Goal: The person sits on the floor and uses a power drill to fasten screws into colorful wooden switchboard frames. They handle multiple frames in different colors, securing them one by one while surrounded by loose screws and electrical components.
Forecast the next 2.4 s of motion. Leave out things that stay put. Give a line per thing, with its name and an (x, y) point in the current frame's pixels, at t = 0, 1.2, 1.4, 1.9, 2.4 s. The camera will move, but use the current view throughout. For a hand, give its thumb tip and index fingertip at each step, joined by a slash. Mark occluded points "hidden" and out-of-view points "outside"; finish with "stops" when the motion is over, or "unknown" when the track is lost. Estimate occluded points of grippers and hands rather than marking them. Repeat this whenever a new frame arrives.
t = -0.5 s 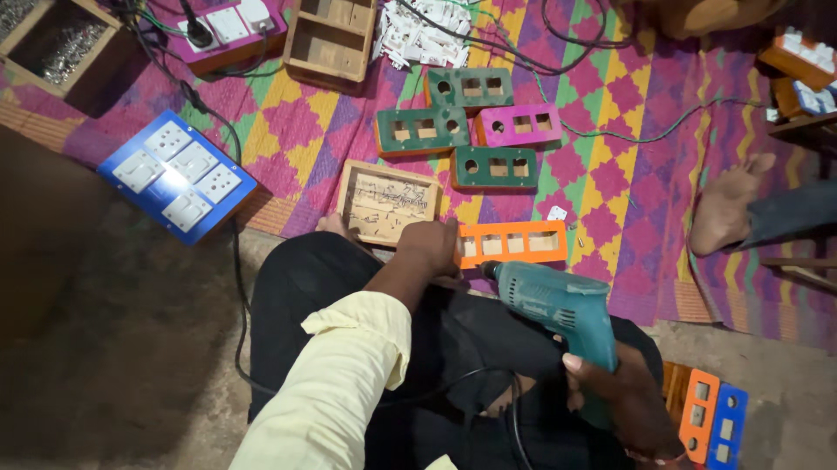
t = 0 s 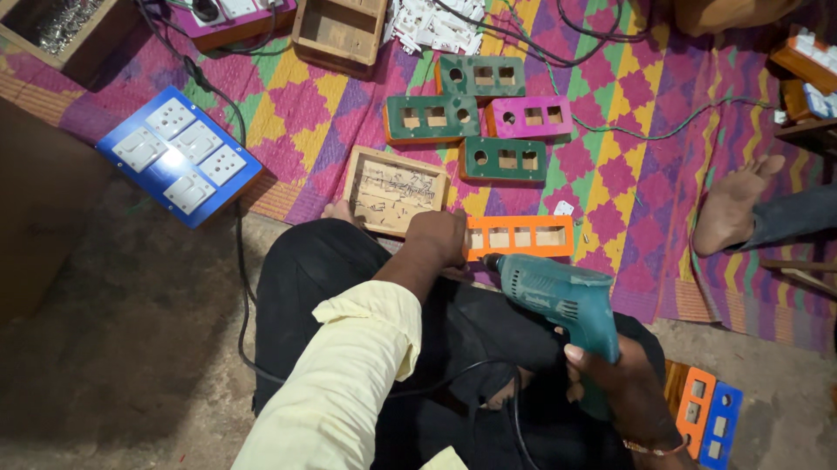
teal power drill: (568, 299) (564, 285) (562, 284) (585, 286) (604, 299)
right hand: (572, 349)/(568, 349) (565, 334)/(581, 356) (566, 331)/(582, 352) (598, 329)/(581, 318) (621, 345)/(596, 332)

